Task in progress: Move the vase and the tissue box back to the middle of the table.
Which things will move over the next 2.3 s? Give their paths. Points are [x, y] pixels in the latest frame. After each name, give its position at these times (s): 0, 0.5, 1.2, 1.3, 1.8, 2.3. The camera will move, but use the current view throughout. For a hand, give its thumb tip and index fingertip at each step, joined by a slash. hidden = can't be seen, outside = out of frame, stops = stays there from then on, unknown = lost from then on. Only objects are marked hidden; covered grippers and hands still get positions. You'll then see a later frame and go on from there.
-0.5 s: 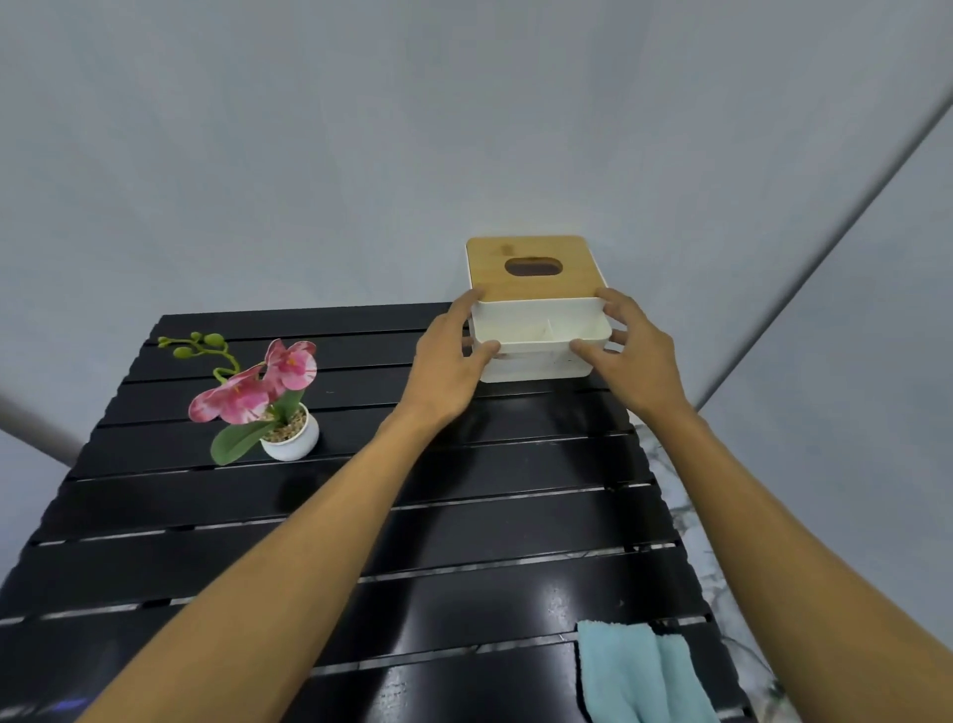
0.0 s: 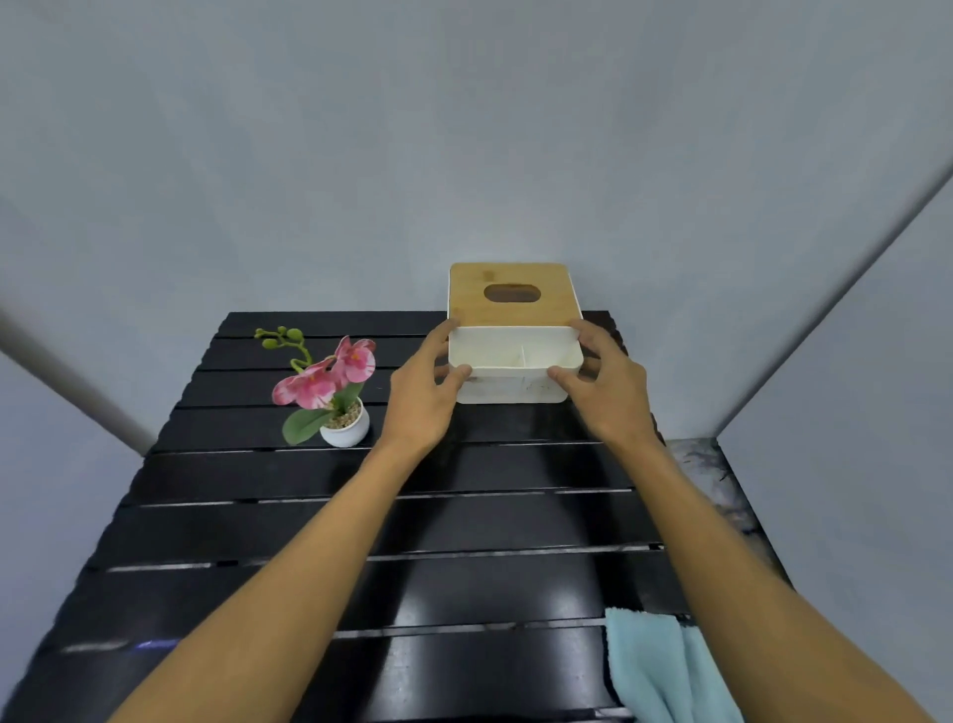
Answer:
white tissue box with wooden lid: [514, 332] [470, 356] [454, 367] stops
left hand: [465, 367]/[457, 315] [416, 398]/[409, 345] [399, 408]/[387, 352] [398, 408]/[386, 352] [398, 411]/[386, 356] [391, 408]/[374, 348]
right hand: [553, 369]/[570, 321] [513, 397]/[528, 344] [499, 408]/[517, 353] [498, 410]/[514, 354] [499, 411]/[515, 353] [501, 410]/[531, 347]

